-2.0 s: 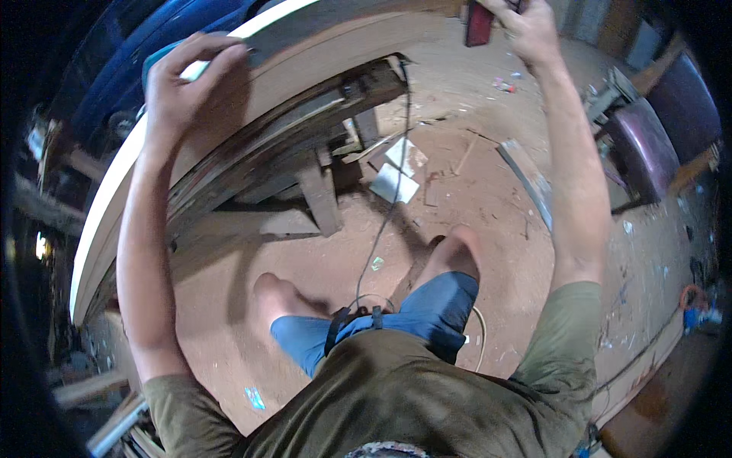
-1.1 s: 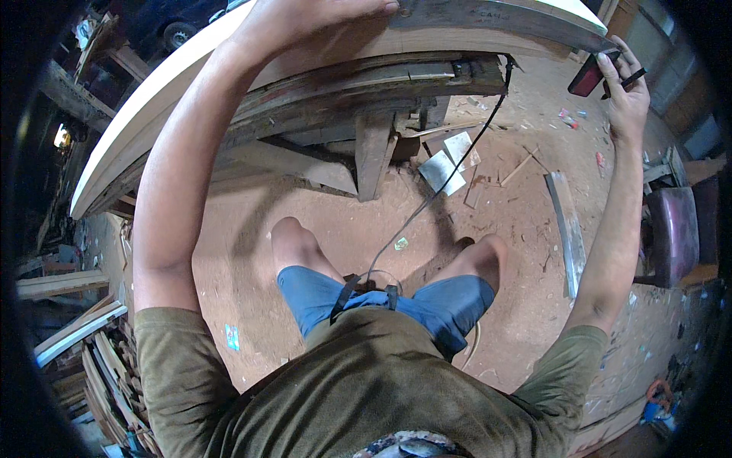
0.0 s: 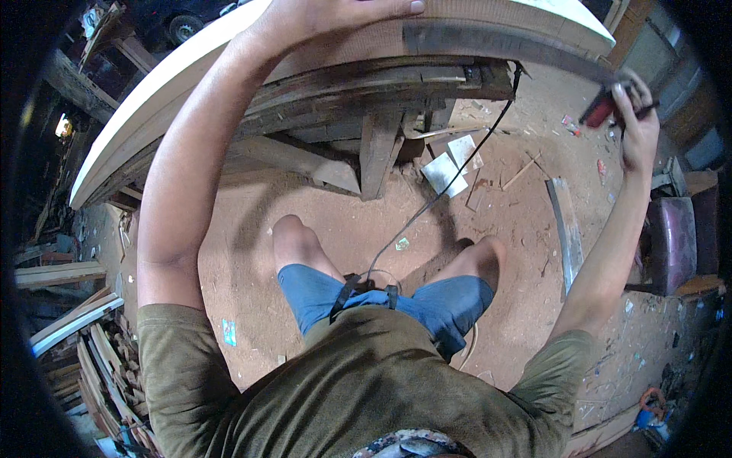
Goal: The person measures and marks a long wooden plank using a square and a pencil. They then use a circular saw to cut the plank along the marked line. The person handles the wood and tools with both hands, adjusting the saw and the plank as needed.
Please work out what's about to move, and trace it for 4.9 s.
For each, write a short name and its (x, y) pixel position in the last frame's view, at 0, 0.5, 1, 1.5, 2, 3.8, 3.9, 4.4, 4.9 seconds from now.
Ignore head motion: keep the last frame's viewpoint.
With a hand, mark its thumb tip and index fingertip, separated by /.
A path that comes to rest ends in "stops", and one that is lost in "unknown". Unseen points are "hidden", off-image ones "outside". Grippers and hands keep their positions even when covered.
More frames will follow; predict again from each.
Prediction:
metal try square with red and black handle: (549, 54) (458, 190) outside (403, 12) (405, 21) (400, 26) (410, 27) (406, 14) (410, 54)
black pencil: (643, 111) (509, 197) (537, 213) (516, 214) (511, 208) (453, 121) (464, 108) (518, 65) outside
left hand: (413, 5)/outside (482, 254)/(470, 230) outside outside outside outside outside outside (374, 60)/(372, 23)
right hand: (617, 90)/(623, 73) (481, 193)/(485, 179) (510, 196)/(506, 186) (489, 202)/(485, 194) (483, 193)/(476, 188) (440, 121)/(445, 102) (448, 102)/(452, 85) (486, 51)/(485, 34) outside/(533, 453)

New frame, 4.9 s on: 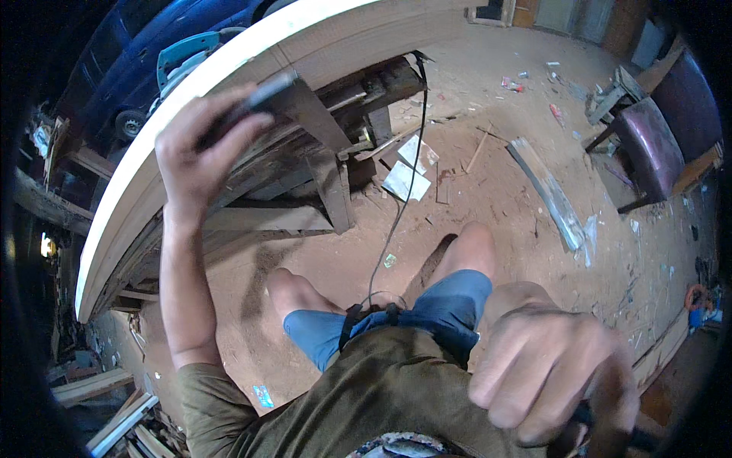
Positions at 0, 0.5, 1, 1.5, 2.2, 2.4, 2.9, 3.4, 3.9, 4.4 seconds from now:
metal try square with red and black handle: (292, 101) (369, 214) (510, 274) (503, 312) (547, 336) (547, 324) (379, 443) (328, 427) (285, 405) (266, 423)
black pencil: (612, 426) (407, 252) hidden hidden hidden hidden hidden hidden hidden hidden
long whitish wooden plank: (217, 74) (217, 74) (217, 74) (217, 74) (217, 74) (217, 74) (147, 204) (145, 178) (161, 164) (152, 197)
left hand: (264, 120)/(249, 90) (342, 248)/(338, 234) (333, 301)/(328, 291) (334, 331)/(326, 321) (206, 333)/(180, 290) (128, 292)/(100, 240) (125, 269)/(127, 233) (105, 255)/(119, 233) (114, 216)/(120, 214) (112, 231)/(120, 239)
right hand: outside/(533, 434) (393, 263)/(383, 249) (462, 295)/(479, 292) (466, 334)/(479, 327) (493, 367)/(507, 367) (486, 359)/(502, 364) (317, 397)/(339, 416) (276, 379)/(302, 404) (248, 352)/(257, 371) (221, 359)/(246, 385)

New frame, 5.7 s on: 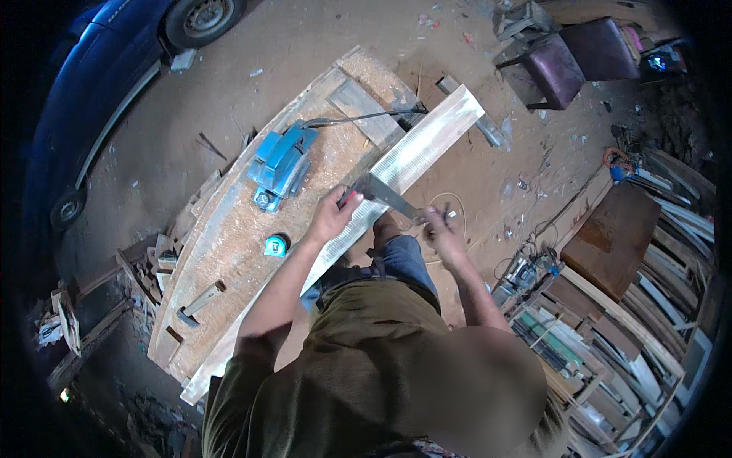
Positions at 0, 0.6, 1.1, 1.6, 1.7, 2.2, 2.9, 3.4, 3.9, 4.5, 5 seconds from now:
metal try square with red and black handle: (383, 192) (418, 138) (397, 154) (393, 155) (394, 156) (394, 153) (393, 154) (394, 155) (393, 149) (394, 149) (377, 165)
black pencil: hidden (499, 179) (481, 157) (465, 160) (463, 159) (433, 154) (425, 155) (421, 142) (445, 146) (441, 165) (455, 132)
left hand: (359, 198)/(353, 201) (400, 141)/(395, 143) (380, 169)/(374, 172) (380, 168)/(374, 170) (380, 168)/(375, 170) (381, 165)/(376, 166) (380, 165)/(376, 166) (381, 166)/(375, 165) (382, 158)/(376, 158) (382, 160)/(374, 159) (352, 176)/(351, 179)
right hand: (431, 208)/(417, 217) (490, 167)/(471, 179) (491, 140)/(469, 156) (467, 145)/(454, 159) (461, 146)/(451, 159) (422, 151)/(422, 151) (413, 155)/(413, 153) (411, 148)/(408, 144) (432, 145)/(431, 144) (429, 164)/(425, 159) (442, 133)/(439, 129)

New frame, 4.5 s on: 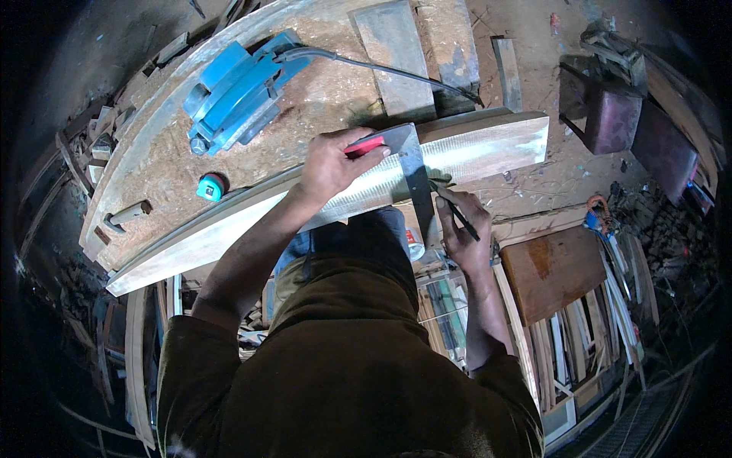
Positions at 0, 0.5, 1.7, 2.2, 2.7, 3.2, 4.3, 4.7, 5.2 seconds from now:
metal try square with red and black handle: (412, 160) (375, 173) (280, 160) (280, 160) (280, 160) (280, 160) (399, 256) (493, 273) (514, 215)
black pencil: (456, 212) (503, 187) hidden hidden hidden hidden hidden (464, 285) (472, 237)
long whitish wooden plank: (341, 200) (341, 200) (190, 277) (148, 263) (154, 255) (118, 271) (205, 217) stops
left hand: (386, 153)/(376, 140) (332, 162)/(331, 157) (182, 266)/(191, 239) (146, 241)/(154, 221) (147, 249)/(153, 239) (157, 249)/(160, 241) (192, 221)/(194, 212) (274, 202)/(272, 188) (407, 172)/(422, 152)
right hand: (443, 199)/(443, 189) (486, 177)/(486, 165) (523, 87)/(547, 72) (595, 123)/(601, 110) (291, 171)/(338, 132) (181, 172)/(202, 153) (405, 259)/(412, 244) (475, 276)/(472, 264) (479, 226)/(475, 219)

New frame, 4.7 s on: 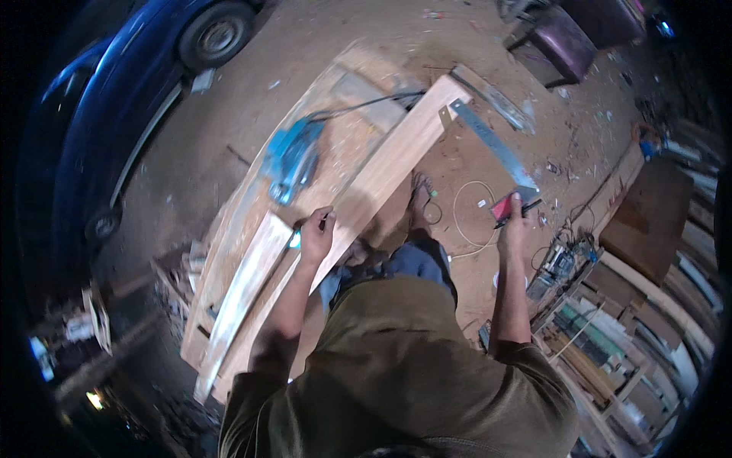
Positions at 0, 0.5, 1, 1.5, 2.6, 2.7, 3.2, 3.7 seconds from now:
metal try square with red and black handle: (507, 163) (511, 136) (474, 153) (401, 155) stops
black pencil: (518, 213) (509, 187) (479, 201) (413, 187) (417, 188) (417, 187) (431, 199) (424, 186)
left hand: (333, 215)/(331, 210) (409, 153)/(406, 134) (400, 170)/(393, 148) (396, 212)/(405, 175) (398, 199)/(404, 164) (398, 199)/(404, 164) (407, 197)/(410, 160) (405, 197)/(407, 160)
right hand: (516, 193)/(512, 193) (505, 174)/(501, 173) (467, 192)/(464, 190) (401, 184)/(398, 181) (402, 181)/(402, 179) (402, 182)/(402, 180) (418, 194)/(417, 192) (412, 180)/(409, 177)

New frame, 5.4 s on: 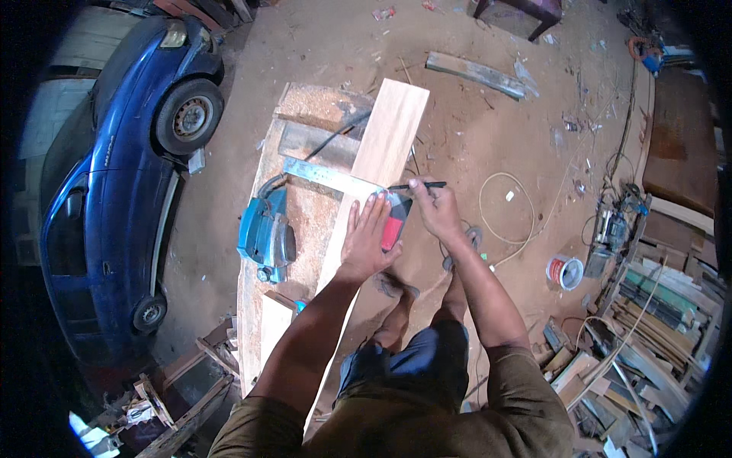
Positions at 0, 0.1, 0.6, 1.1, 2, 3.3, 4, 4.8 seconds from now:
metal try square with red and black handle: (360, 190) (359, 187) (362, 188) (364, 184) (364, 183) (368, 188) (388, 124) (390, 118)
black pencil: (419, 185) (404, 179) (451, 193) (416, 220) (437, 181) (412, 216) (434, 156) (436, 154)
right hand: (414, 184)/(411, 191) (398, 180)/(397, 182) (436, 195)/(434, 199) (401, 221)/(396, 222) (440, 176)/(431, 181) (398, 213)/(395, 213) (419, 150)/(413, 148) (421, 144)/(416, 142)

